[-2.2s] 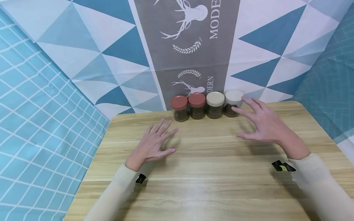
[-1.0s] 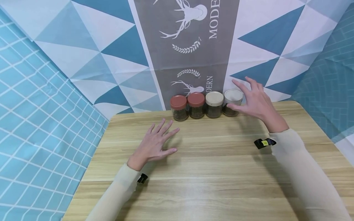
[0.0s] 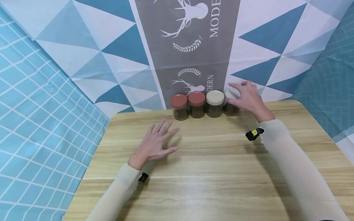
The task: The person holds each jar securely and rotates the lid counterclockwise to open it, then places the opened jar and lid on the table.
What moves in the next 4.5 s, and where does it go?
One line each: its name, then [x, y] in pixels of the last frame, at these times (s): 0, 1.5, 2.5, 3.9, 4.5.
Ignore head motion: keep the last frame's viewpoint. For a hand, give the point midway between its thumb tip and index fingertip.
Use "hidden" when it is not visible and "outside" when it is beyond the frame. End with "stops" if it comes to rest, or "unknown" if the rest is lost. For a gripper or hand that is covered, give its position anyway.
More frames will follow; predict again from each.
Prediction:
clear jar with dark contents: [231, 106] [230, 107] [235, 102] [236, 97] [235, 98]
white jar lid: [233, 94] [233, 95] [238, 91] [245, 89] [245, 92]
right hand: [226, 91] [225, 94] [230, 90] [238, 86] [238, 88]

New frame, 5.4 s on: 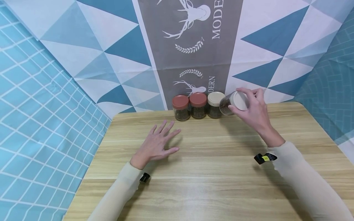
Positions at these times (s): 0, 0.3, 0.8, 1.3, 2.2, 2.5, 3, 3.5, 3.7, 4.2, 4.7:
clear jar with dark contents: [228, 105] [224, 109] [217, 115] [209, 124] [207, 127] [207, 129] [206, 129] [204, 130] [203, 130] [201, 132] [201, 134]
white jar lid: [240, 101] [236, 105] [230, 113] [222, 122] [221, 125] [221, 127] [220, 127] [218, 127] [217, 128] [215, 130] [214, 131]
left hand: [177, 139] [177, 139] [177, 139] [177, 139] [177, 135] [179, 134] [180, 133] [187, 132] [190, 133] [197, 133] [203, 133]
right hand: [232, 98] [229, 102] [220, 111] [212, 122] [210, 125] [210, 126] [209, 127] [207, 127] [206, 128] [204, 130] [204, 131]

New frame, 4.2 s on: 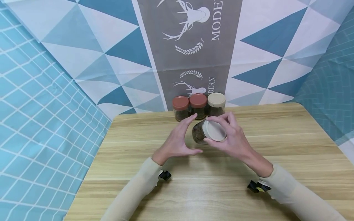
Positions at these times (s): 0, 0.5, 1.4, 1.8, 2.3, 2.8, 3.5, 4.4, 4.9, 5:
left hand: [197, 134] [203, 134] [206, 134] [205, 134] [205, 133] [205, 133] [205, 133] [205, 135] stops
right hand: [204, 131] [204, 132] [203, 132] [203, 132] [203, 132] [206, 126] [202, 129] [202, 134] [204, 140] [204, 140]

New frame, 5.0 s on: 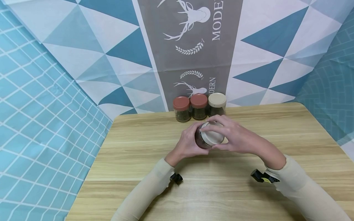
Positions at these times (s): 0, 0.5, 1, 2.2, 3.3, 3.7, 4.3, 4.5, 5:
right hand: [205, 140] [204, 135] [201, 133] [201, 139] [204, 133] [203, 130] [201, 133] [202, 133] [203, 138]

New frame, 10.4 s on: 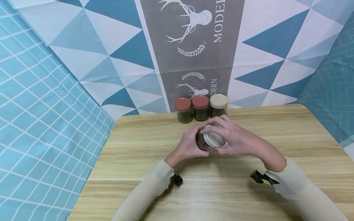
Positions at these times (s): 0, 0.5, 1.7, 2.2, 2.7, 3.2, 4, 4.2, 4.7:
clear jar with dark contents: [204, 139] [204, 139] [196, 138] stops
white jar lid: [215, 136] [215, 136] [226, 132] [225, 135] [222, 142] [221, 146] stops
left hand: [206, 139] [204, 139] [196, 140] [193, 139] unknown
right hand: [207, 141] [208, 140] [218, 136] [217, 139] [215, 146] [215, 150] [216, 154] [216, 155] [214, 153]

